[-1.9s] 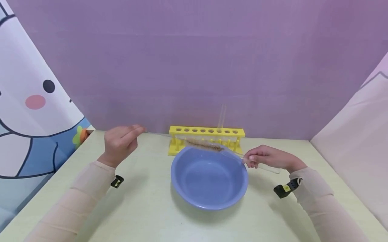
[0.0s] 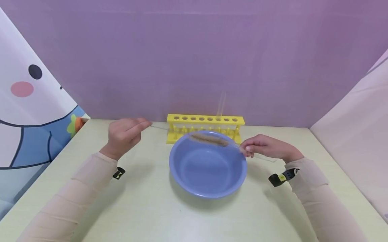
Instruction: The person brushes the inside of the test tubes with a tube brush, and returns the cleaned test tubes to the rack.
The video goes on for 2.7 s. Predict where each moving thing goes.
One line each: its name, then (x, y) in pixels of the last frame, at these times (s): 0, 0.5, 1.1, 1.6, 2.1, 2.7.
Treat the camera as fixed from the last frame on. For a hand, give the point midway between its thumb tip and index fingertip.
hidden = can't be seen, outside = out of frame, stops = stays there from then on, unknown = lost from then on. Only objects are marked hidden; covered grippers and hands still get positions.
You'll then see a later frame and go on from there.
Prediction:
wire tube brush with brown bristles: (192, 135) (196, 137) (200, 138) (201, 138) stops
left hand: (141, 123) (147, 124) (153, 127) (154, 128) (158, 131) (158, 134)

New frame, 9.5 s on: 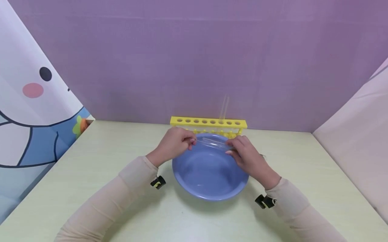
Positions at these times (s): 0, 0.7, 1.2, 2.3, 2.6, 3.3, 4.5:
wire tube brush with brown bristles: (226, 146) (224, 144) (223, 145) (221, 146) (221, 147) stops
clear glass test tube: (233, 149) (233, 148) (234, 148) (236, 150) (236, 151) (237, 152) (240, 153)
left hand: (192, 142) (189, 140) (186, 139) (180, 139) stops
right hand: (225, 150) (227, 150) (228, 150) (230, 152) (231, 152) (231, 153) (235, 154)

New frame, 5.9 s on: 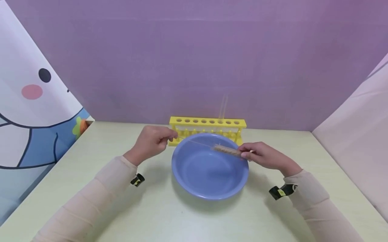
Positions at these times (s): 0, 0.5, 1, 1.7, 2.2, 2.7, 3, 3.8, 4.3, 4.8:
wire tube brush with brown bristles: (214, 147) (213, 147) (211, 147) (209, 145) (206, 145) (205, 145) (203, 144) (201, 142) (197, 141) (195, 141)
clear glass test tube: (244, 154) (246, 155) (247, 156) (248, 157) (248, 158) (250, 158) (251, 159) (254, 160) stops
left hand: (170, 137) (167, 135) (166, 134) (162, 134) (159, 132) (157, 132) (156, 131) (151, 130) (148, 129) (146, 129)
right hand: (239, 157) (240, 157) (242, 157) (243, 158) (245, 159) (247, 161) (248, 161) (250, 161) (251, 161) (254, 163)

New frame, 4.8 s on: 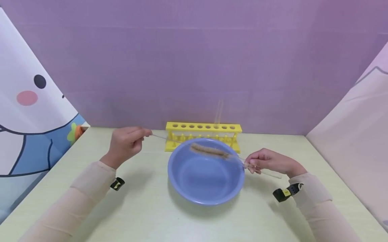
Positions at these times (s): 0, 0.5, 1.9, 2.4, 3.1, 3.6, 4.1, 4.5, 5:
wire tube brush with brown bristles: (191, 146) (181, 140) (184, 142) (186, 144) (192, 146) (195, 146) (197, 147) stops
clear glass test tube: (252, 166) (256, 168) (250, 164) (250, 163) (248, 162) (246, 162) (244, 161) stops
left hand: (142, 134) (131, 130) (134, 133) (138, 132) (144, 135) (148, 137) (152, 140) (152, 141) (157, 142)
right hand: (250, 167) (254, 169) (246, 165) (246, 164) (245, 165) (242, 163) (240, 163) stops

